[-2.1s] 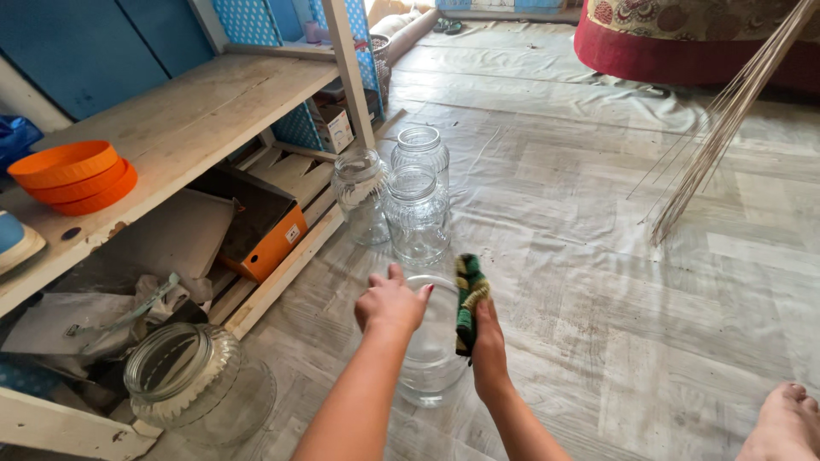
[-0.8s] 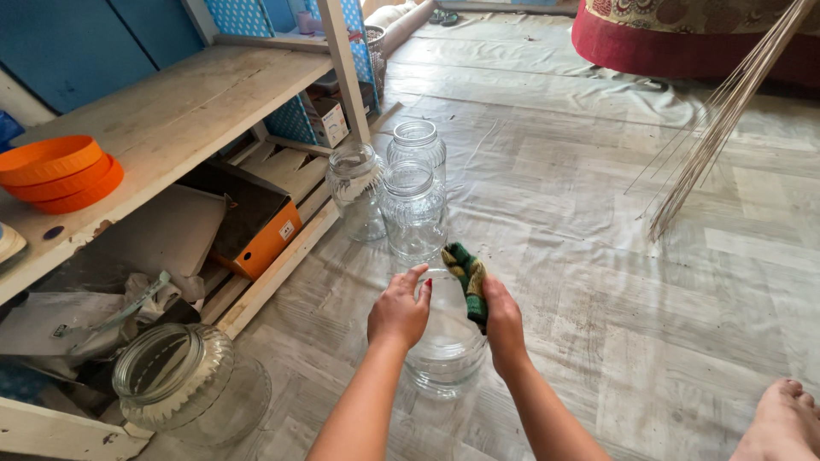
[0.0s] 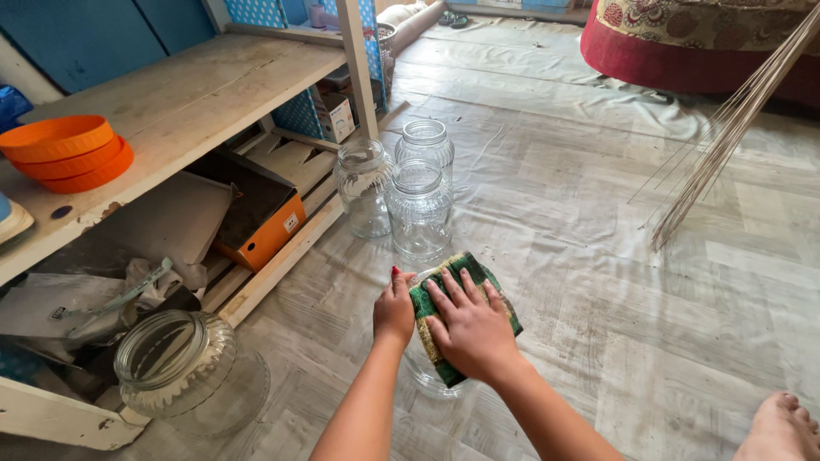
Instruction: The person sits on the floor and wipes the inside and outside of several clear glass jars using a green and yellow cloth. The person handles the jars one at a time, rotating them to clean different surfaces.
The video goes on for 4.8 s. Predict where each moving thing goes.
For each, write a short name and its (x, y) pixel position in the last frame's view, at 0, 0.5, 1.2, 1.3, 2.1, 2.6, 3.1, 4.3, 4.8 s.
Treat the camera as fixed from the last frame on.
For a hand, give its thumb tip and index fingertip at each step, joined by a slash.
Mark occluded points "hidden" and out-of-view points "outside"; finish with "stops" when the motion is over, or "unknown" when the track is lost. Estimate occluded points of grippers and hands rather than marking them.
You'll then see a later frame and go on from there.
green and yellow cloth: (464, 314) (458, 308) (475, 275) (468, 273) (459, 316) (460, 319) (423, 295) (456, 301) (461, 306)
left hand: (395, 271)/(412, 275) (400, 269)/(412, 272) (442, 319)/(429, 316) (408, 304)/(405, 298) (377, 317)/(382, 324) (376, 328)/(384, 333) (355, 277)/(353, 256) (496, 304)/(477, 266) (509, 320)/(484, 271)
right hand: (429, 318)/(431, 281) (452, 372)/(438, 308) (486, 232)/(470, 230) (494, 232)/(488, 224) (528, 271)/(522, 276) (530, 285)/(524, 294) (499, 294)/(491, 274) (498, 312)/(482, 297) (507, 317)/(479, 301)

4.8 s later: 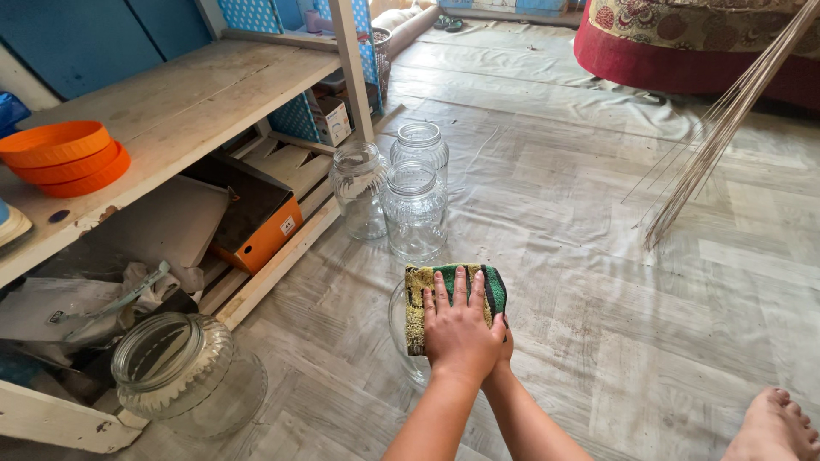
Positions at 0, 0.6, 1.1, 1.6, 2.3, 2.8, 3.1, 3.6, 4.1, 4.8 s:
green and yellow cloth: (454, 303) (432, 285) (437, 338) (441, 306) (477, 285) (441, 255) (419, 301) (432, 293) (455, 321) (451, 314)
clear glass jar: (433, 336) (444, 334) (435, 327) (443, 327) (417, 328) (435, 325) (431, 329) (430, 333) (431, 327) (425, 327)
left hand: (501, 317)/(476, 269) (469, 299)/(463, 263) (469, 365)/(461, 318) (482, 318)/(467, 280) (429, 249)/(456, 248) (390, 291)/(384, 286) (389, 299)/(384, 287) (389, 300)/(380, 291) (409, 303)/(405, 301) (410, 322)/(405, 304)
right hand: (500, 316)/(473, 301) (496, 307)/(478, 297) (495, 307)/(470, 295) (499, 310)/(478, 300) (528, 255)/(486, 256) (443, 305)/(454, 288) (409, 308)/(403, 283) (407, 308)/(405, 276) (470, 288)/(473, 265) (443, 278)/(442, 270)

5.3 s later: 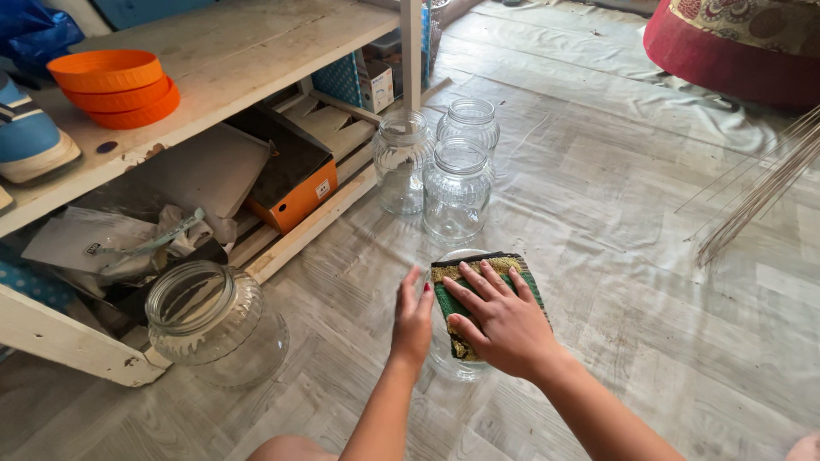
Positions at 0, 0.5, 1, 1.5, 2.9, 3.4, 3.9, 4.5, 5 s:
green and yellow cloth: (487, 302) (480, 289) (484, 292) (501, 288) (515, 360) (531, 301) (525, 297) (526, 333) (524, 287)
clear glass jar: (466, 316) (466, 322) (467, 326) (470, 317) (485, 316) (485, 313) (482, 321) (482, 315) (478, 322)
left hand: (427, 293)/(420, 271) (422, 294)/(423, 271) (427, 293)/(425, 271) (433, 292)/(429, 272) (477, 277)/(461, 251) (480, 279)/(466, 250) (482, 282)/(451, 245) (485, 293)/(481, 251) (471, 313)/(431, 282)
right hand: (451, 318)/(445, 278) (438, 299)/(439, 260) (439, 290)/(442, 255) (489, 284)/(499, 254) (528, 344)/(516, 331) (528, 290)/(508, 284) (527, 289)/(505, 285) (517, 298)/(500, 298) (529, 283)/(508, 285)

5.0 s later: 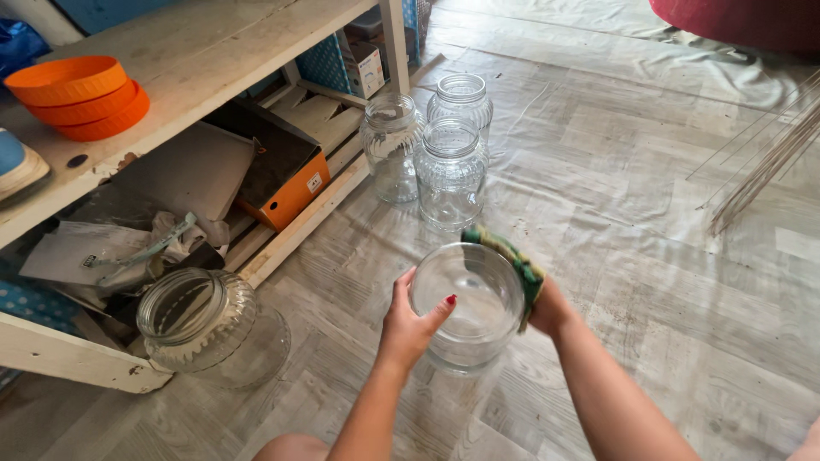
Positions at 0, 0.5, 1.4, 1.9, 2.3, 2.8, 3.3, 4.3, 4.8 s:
green and yellow cloth: (515, 266) (505, 254) (518, 320) (515, 332) (481, 256) (510, 253) (481, 298) (498, 272) (502, 286)
left hand: (454, 299)/(415, 268) (449, 289)/(441, 250) (438, 275)/(406, 249) (437, 285)/(422, 243) (446, 297)/(404, 280) (440, 271)/(426, 243) (434, 272)/(426, 245) stops
right hand: (520, 262)/(499, 265) (517, 258)/(500, 249) (520, 275)/(497, 280) (507, 285)/(492, 288) (497, 239)/(479, 232) (512, 242)/(489, 244) (477, 314)/(477, 282) (508, 255)/(506, 241) (512, 274)/(518, 255)

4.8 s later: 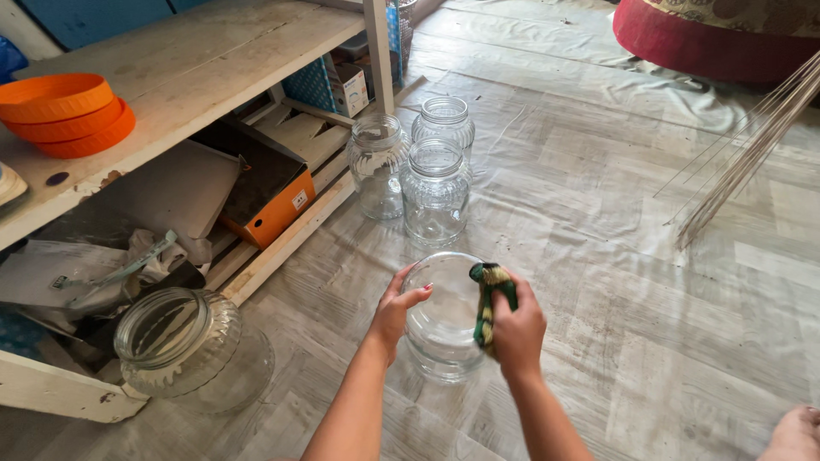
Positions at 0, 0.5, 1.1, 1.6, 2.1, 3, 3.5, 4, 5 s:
green and yellow cloth: (492, 303) (493, 299) (503, 297) (513, 296) (507, 284) (496, 295) (480, 287) (438, 280) (463, 280)
left hand: (426, 292)/(418, 266) (424, 290)/(414, 264) (423, 290)/(415, 264) (424, 290)/(413, 264) (423, 288)/(410, 263) (424, 287)/(414, 262) (416, 278)/(413, 259) (391, 280)/(409, 269) (406, 279)/(406, 266)
right hand: (501, 291)/(506, 273) (504, 292)/(494, 267) (505, 289)/(508, 267) (514, 284)/(517, 273) (506, 264)/(507, 260) (486, 280)/(495, 261) (440, 293)/(456, 255) (393, 293)/(401, 252) (417, 278)/(419, 241)

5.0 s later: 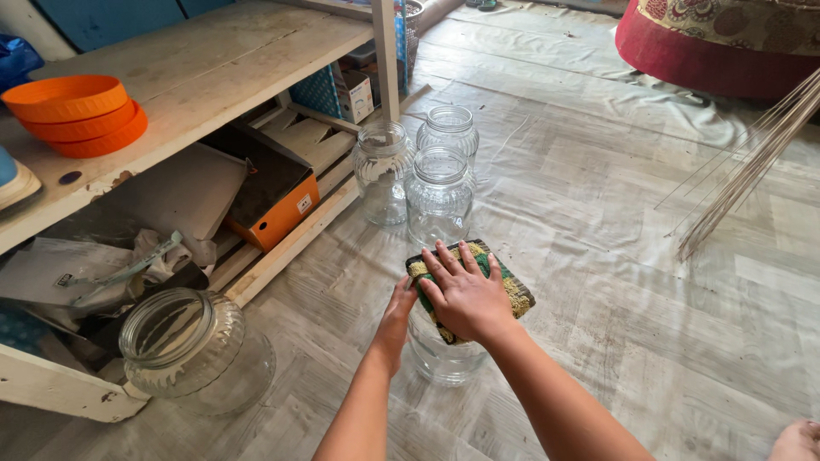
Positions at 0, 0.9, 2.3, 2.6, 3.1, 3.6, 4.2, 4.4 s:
green and yellow cloth: (471, 288) (473, 300) (470, 291) (480, 306) (465, 283) (480, 272) (450, 346) (474, 327)
right hand: (426, 285)/(428, 248) (437, 278)/(428, 256) (418, 292)/(420, 257) (439, 296)/(441, 264) (406, 290)/(406, 268) (452, 240)/(458, 251) (462, 335)/(486, 309) (433, 311)/(440, 278)

